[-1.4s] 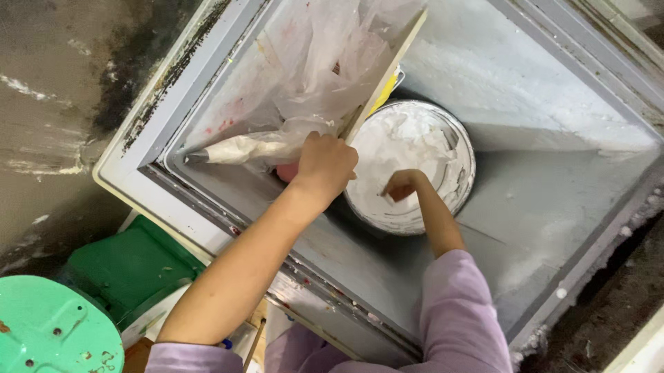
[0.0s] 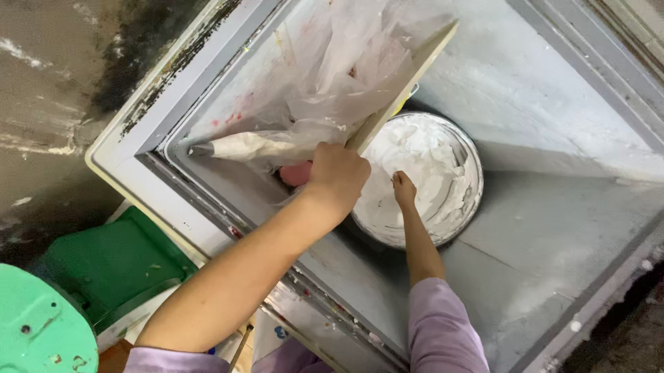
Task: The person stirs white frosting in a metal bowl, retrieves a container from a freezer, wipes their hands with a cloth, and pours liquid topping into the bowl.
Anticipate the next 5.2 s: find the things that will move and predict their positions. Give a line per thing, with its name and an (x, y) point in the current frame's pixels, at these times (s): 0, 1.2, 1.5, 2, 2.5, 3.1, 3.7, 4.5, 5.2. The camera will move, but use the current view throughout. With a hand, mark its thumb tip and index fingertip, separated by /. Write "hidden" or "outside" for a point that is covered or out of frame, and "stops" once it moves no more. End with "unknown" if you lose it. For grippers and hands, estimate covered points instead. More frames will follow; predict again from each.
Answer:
white plastic spatula: (392, 166) (416, 171) (484, 216) hidden hidden (549, 323) (471, 218) (438, 174) (448, 149)
beige plastic tray: (405, 83) (399, 89) (393, 106) (392, 121) (392, 121) (392, 121) (411, 95) (415, 100) (408, 92)
left hand: (353, 195)/(351, 180) (349, 167)/(349, 164) (334, 198)/(329, 185) (383, 321)/(404, 285) outside (385, 278)/(368, 233) (362, 185)/(365, 185) (373, 222)/(369, 195) (371, 198)/(367, 183)
right hand: (393, 170)/(391, 175) (422, 187)/(421, 193) (475, 276)/(474, 269) unknown

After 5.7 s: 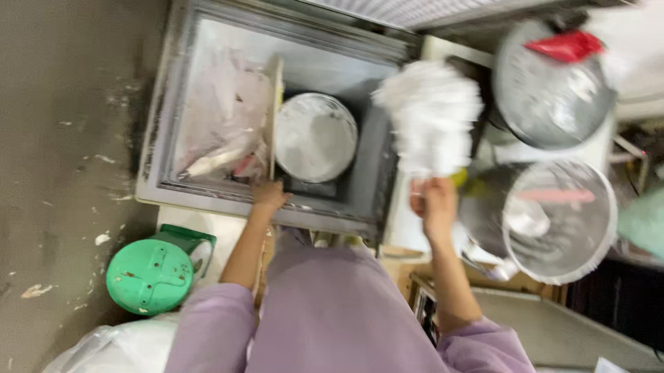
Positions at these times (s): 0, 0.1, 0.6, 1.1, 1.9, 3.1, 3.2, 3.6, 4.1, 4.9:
white plastic spatula: (432, 135) (588, 166) (598, 240) (487, 180) (327, 149) hidden hidden (316, 126) (303, 144) (307, 119)
beige plastic tray: (276, 114) (276, 114) (276, 114) (276, 114) (270, 104) (268, 96) (267, 95) (270, 97) stops
left hand: (291, 193)/(280, 183) (293, 197)/(280, 188) (377, 216)/(374, 198) (344, 214)/(337, 198) (275, 138)/(269, 123) (285, 136)/(276, 125) (284, 135)/(274, 124) (277, 134)/(269, 127) (275, 134)/(267, 125) (269, 131)/(262, 125)
right hand: (429, 179)/(427, 186) (529, 213)/(528, 221) (573, 286)/(577, 285) (488, 242)/(495, 232) (336, 146)/(337, 146) (294, 148)/(296, 153) (298, 145)/(301, 150) (318, 127)/(321, 131) (308, 147)/(308, 147) (315, 131)/(316, 135)

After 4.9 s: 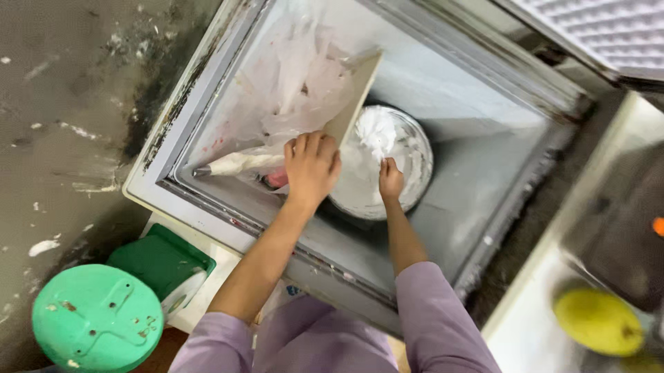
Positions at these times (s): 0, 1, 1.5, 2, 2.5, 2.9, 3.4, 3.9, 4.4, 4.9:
white plastic spatula: (379, 140) outside outside outside outside outside outside outside (393, 196) (369, 185)
beige plastic tray: (353, 104) (338, 131) (338, 131) (338, 131) (338, 131) (338, 131) (338, 131) (338, 131) (342, 126) (351, 126)
left hand: (338, 153)/(332, 141) (394, 304)/(401, 289) outside outside outside outside outside outside (312, 192)/(306, 187) (319, 140)/(313, 139)
right hand: (384, 158)/(383, 162) outside outside outside outside outside outside outside (410, 199)/(410, 195) (369, 194)/(370, 197)

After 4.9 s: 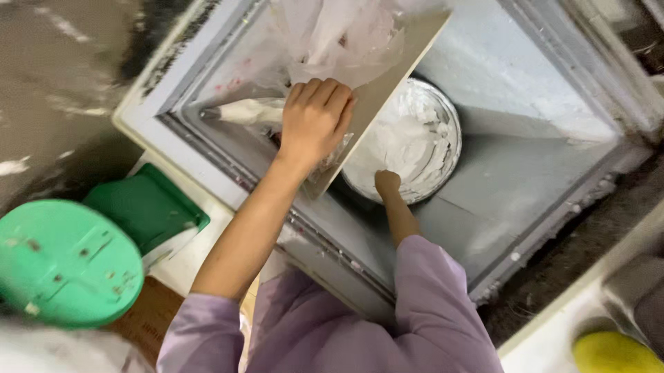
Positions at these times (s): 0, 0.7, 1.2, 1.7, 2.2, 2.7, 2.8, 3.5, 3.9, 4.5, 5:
white plastic spatula: (381, 163) (391, 145) (399, 132) (502, 199) outside outside outside outside outside outside outside
beige plastic tray: (382, 93) (381, 87) (377, 96) (371, 97) (372, 103) stops
left hand: (351, 102)/(345, 99) (354, 108)/(348, 98) (352, 106)/(344, 106) (347, 123)/(345, 115) (450, 341)/(465, 336) outside outside outside outside outside outside
right hand: (379, 173)/(379, 176) (356, 157)/(355, 157) (395, 148)/(393, 152) (454, 252)/(450, 245) outside outside outside outside outside outside outside

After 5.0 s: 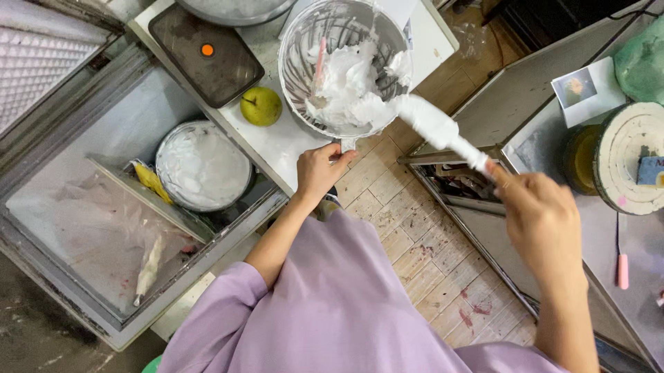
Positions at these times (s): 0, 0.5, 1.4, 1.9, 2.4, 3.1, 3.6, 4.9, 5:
white plastic spatula: (441, 132) (474, 106) hidden hidden hidden (166, 132) (383, 89) hidden hidden
beige plastic tray: (150, 197) (150, 197) (150, 197) (150, 197) (150, 197) (150, 197) (150, 197) (129, 193) (134, 191)
steel mixing bowl with handle: (345, 68) (339, 70) (377, 56) stops
left hand: (355, 152)/(342, 156) (354, 149)/(341, 154) (169, 253)/(166, 256) (160, 261)/(150, 267) (160, 261)/(158, 265) (171, 255)/(163, 257) (175, 244)/(160, 242) (179, 213)/(151, 215) (180, 212)/(153, 213)
right hand: (499, 190)/(487, 168) (524, 117)/(525, 112) (203, 141)/(204, 138) (229, 136)/(227, 132) (227, 199)/(231, 198) (219, 171)/(219, 167) (411, 142)/(412, 132) (201, 209)/(183, 171) (201, 211)/(185, 176)

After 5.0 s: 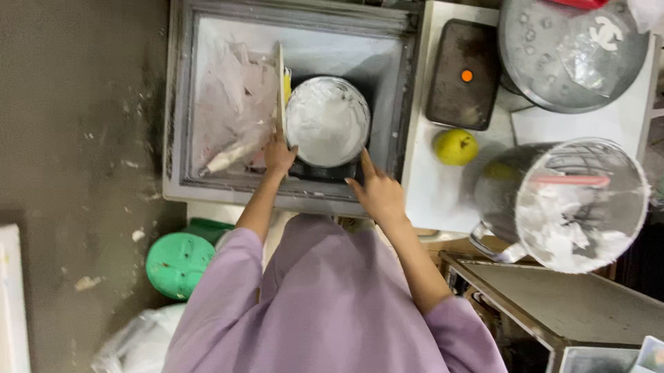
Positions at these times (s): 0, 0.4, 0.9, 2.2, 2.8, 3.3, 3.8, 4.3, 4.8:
beige plastic tray: (281, 98) (310, 108) (354, 128) hidden hidden hidden hidden hidden hidden
left hand: (297, 147)/(281, 129) (332, 148)/(326, 134) (361, 149)/(351, 129) outside outside outside outside outside outside
right hand: (349, 181)/(368, 148) (376, 221)/(394, 203) (419, 269)/(436, 252) outside outside outside outside outside outside

